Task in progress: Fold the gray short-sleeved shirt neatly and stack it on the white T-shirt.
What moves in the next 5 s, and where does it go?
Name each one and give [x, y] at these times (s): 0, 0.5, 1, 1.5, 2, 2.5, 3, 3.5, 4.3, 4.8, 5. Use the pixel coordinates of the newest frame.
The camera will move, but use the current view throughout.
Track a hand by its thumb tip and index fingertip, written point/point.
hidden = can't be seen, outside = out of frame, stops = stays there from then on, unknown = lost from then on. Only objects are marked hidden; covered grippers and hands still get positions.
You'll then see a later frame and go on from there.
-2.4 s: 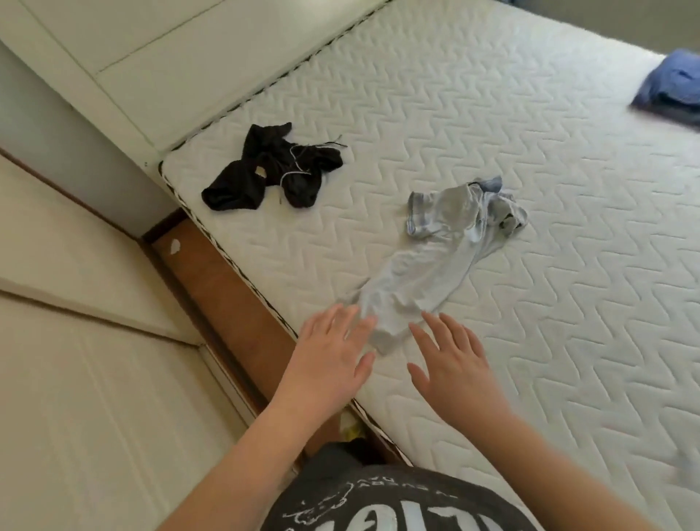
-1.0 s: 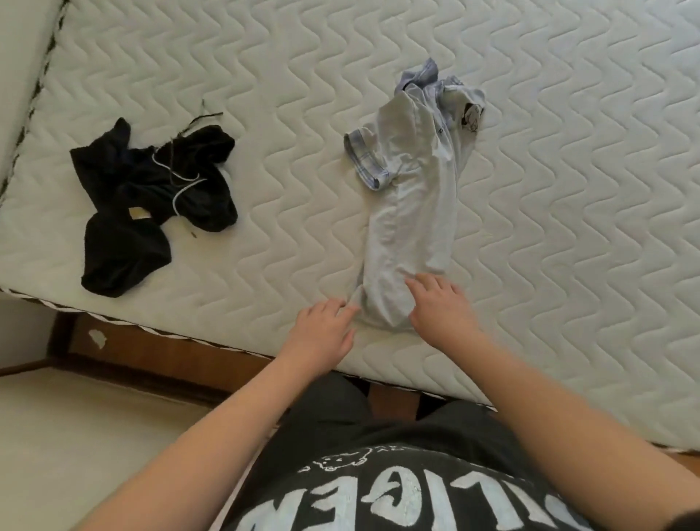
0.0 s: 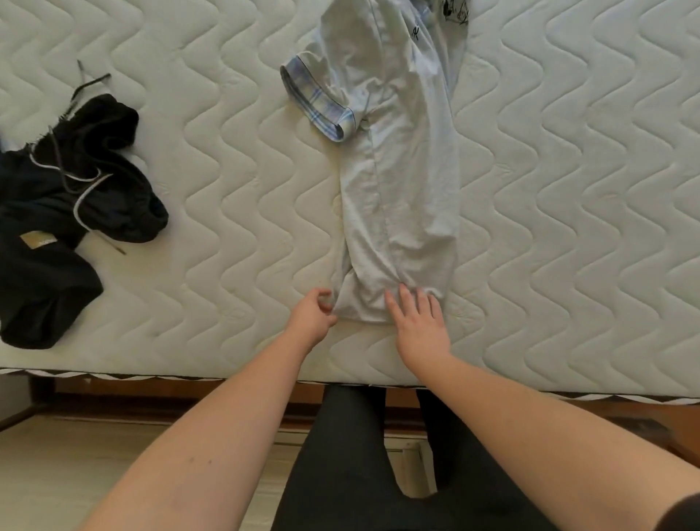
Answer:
gray short-sleeved shirt with plaid trim: [400, 148] [397, 129] [403, 135] [417, 137] [429, 132] [429, 177] [431, 168] [432, 175] [437, 242] [423, 265] [426, 244]
left hand: [335, 317]/[327, 295] [345, 274]/[352, 279] [389, 294]/[355, 269] [371, 264]/[377, 259] [366, 231]/[357, 215] [359, 313]/[326, 278] [341, 292]/[334, 282] [303, 275]/[302, 262] [242, 338]/[265, 322] [268, 349]/[282, 332] [275, 250]/[287, 264]
right hand: [401, 321]/[389, 286] [432, 274]/[426, 270] [489, 277]/[468, 264] [566, 260]/[570, 243] [654, 252]/[642, 236] [614, 305]/[610, 290] [594, 286]/[590, 283] [614, 287]/[625, 294] outside [664, 396]/[645, 389] [666, 326]/[667, 310]

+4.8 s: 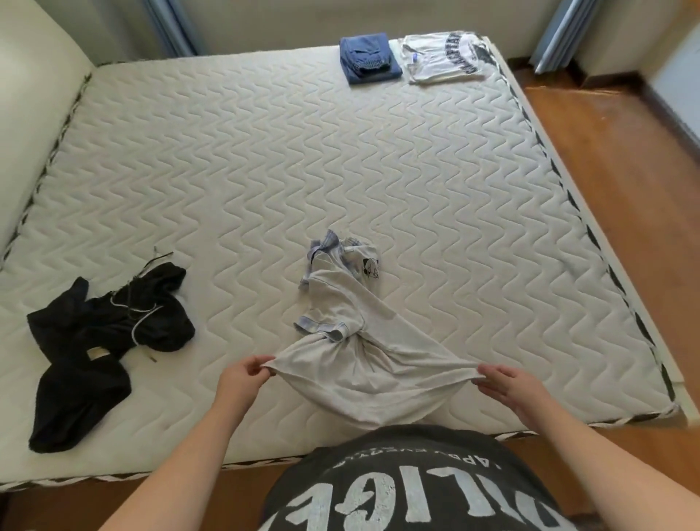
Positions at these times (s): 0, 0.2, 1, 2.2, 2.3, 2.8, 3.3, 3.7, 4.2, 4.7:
gray short-sleeved shirt with plaid trim: [361, 334] [362, 324] [342, 183] [366, 243] [367, 252] [372, 291] [375, 298] [377, 306] [371, 316] [371, 316]
left hand: [268, 372]/[277, 361] [277, 310]/[281, 317] [240, 64]/[241, 64] [266, 309]/[266, 315] [270, 330]/[270, 334] [270, 405]/[265, 412] [268, 422]/[264, 429] [279, 416]/[268, 415] [365, 317]/[364, 304] [410, 259]/[409, 244]
right hand: [480, 371]/[476, 373] [469, 334]/[476, 331] [456, 46]/[451, 40] [477, 297]/[474, 297] [478, 321]/[477, 322] [488, 397]/[496, 403] [492, 416]/[503, 420] [497, 413]/[499, 411] [458, 326]/[467, 316] [462, 265]/[473, 260]

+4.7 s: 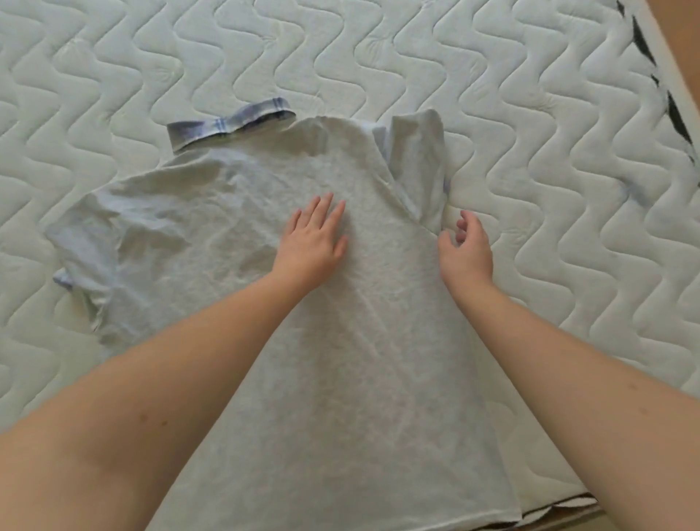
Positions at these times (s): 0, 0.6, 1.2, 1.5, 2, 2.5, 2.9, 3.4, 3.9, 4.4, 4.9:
gray short-sleeved shirt with plaid trim: [301, 312] [291, 313] [294, 304] [293, 310] [299, 300] [297, 309] [296, 305] [292, 292] [309, 303] [308, 302] [306, 296]
left hand: [343, 234]/[337, 199] [366, 192]/[356, 157] [365, 196]/[356, 157] [364, 195]/[356, 157] [365, 197]/[356, 159] [364, 199]/[355, 160] [364, 200]/[355, 162] [364, 199]/[355, 160] [383, 206]/[358, 153] [387, 213]/[361, 153] [388, 212]/[362, 148]
right hand: [443, 232]/[462, 213] [442, 184]/[449, 189] [488, 191]/[505, 179] [435, 158]/[444, 145] [463, 155]/[485, 167] [369, 129]/[376, 124] [377, 125]/[381, 123] [477, 198]/[506, 176] [478, 219]/[499, 232] [450, 253]/[448, 223] [433, 224]/[436, 204]

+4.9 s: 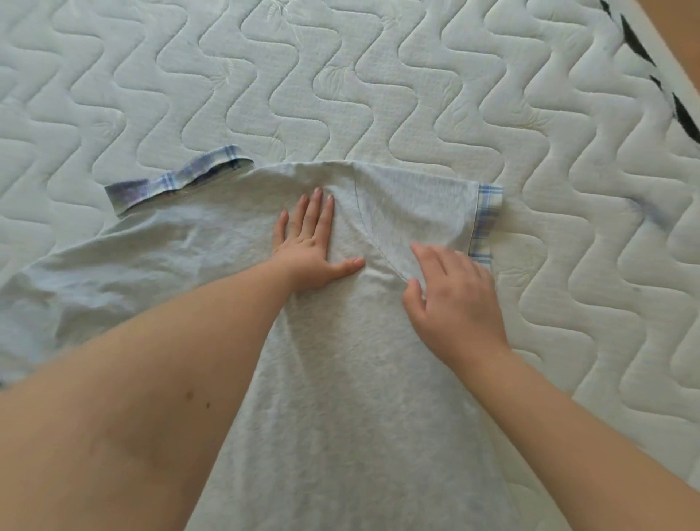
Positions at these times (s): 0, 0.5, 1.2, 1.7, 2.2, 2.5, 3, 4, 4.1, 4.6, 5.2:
gray short-sleeved shirt with plaid trim: [279, 367] [285, 349] [275, 355] [267, 375] [242, 370] [224, 369] [211, 359] [219, 372] [203, 375] [256, 373] [247, 380]
left hand: [364, 261]/[328, 190] [346, 208]/[352, 165] [323, 202]/[347, 163] [42, 291]/[3, 265] [42, 360]/[32, 348] [23, 340]/[25, 323] outside outside outside [78, 259]/[75, 257] [61, 262]/[67, 256]
right hand: [416, 278]/[418, 250] [394, 279]/[409, 242] [393, 280]/[397, 238] [185, 303]/[172, 245] [98, 311]/[85, 271] [101, 299]/[91, 260] [108, 304]/[89, 261] [104, 299]/[93, 264] [102, 299]/[91, 266] [102, 304]/[97, 257] [140, 298]/[156, 232]

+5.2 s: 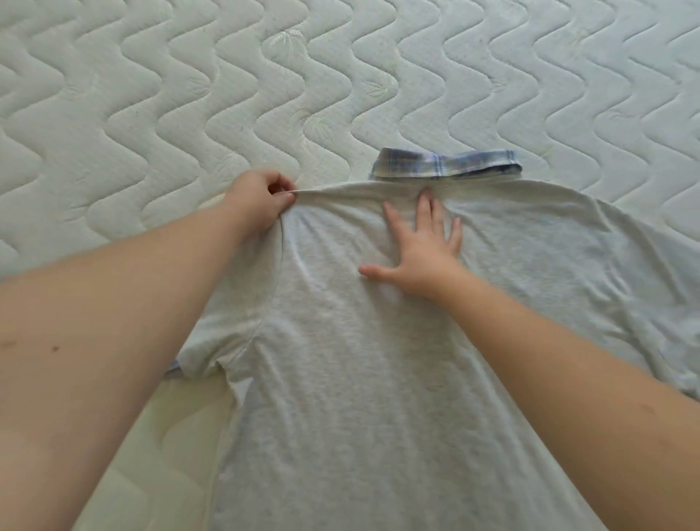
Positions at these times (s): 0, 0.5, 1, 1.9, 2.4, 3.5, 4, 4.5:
gray short-sleeved shirt with plaid trim: [437, 389] [439, 373] [446, 370] [450, 415] [416, 464] [452, 386] [476, 376] [485, 376]
left hand: [292, 196]/[294, 193] [387, 163]/[362, 171] [373, 145]/[361, 146] [189, 356]/[181, 359] [199, 306]/[153, 327] [303, 219]/[336, 217] [350, 186]/[337, 189] [356, 191]/[341, 165]
right hand: [361, 263]/[390, 204] [502, 163]/[511, 179] [526, 157]/[543, 139] [256, 330]/[254, 300] [294, 255]/[277, 265] [379, 255]/[365, 261] [442, 281]/[443, 282] [484, 278]/[505, 272]

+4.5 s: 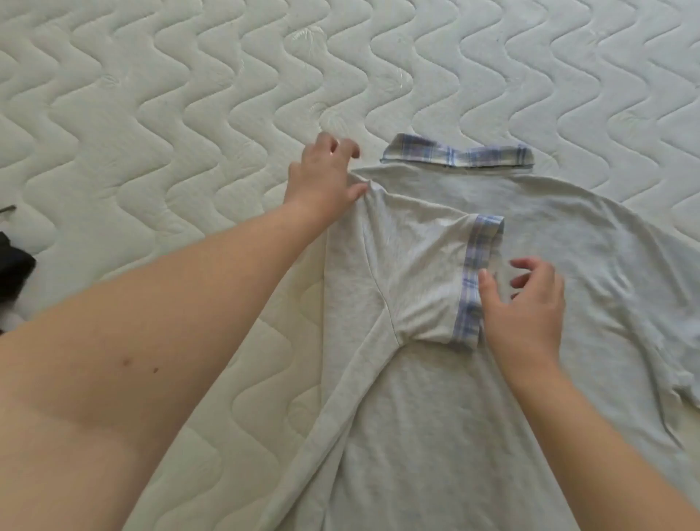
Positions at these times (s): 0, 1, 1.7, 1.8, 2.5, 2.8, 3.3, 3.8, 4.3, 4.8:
gray short-sleeved shirt with plaid trim: [481, 367] [496, 436] [517, 438] [516, 437] [506, 448] [502, 451] [503, 468] [504, 458] [505, 444] [504, 433]
left hand: [366, 183]/[353, 158] [308, 518]/[290, 501] outside/[311, 516] outside/[321, 525] outside outside outside outside [337, 485]/[317, 480] outside/[337, 519]
right hand: [483, 271]/[504, 266] [360, 394]/[358, 402] [385, 487]/[397, 463] [383, 505]/[398, 486] outside outside outside outside [411, 469]/[420, 483] outside

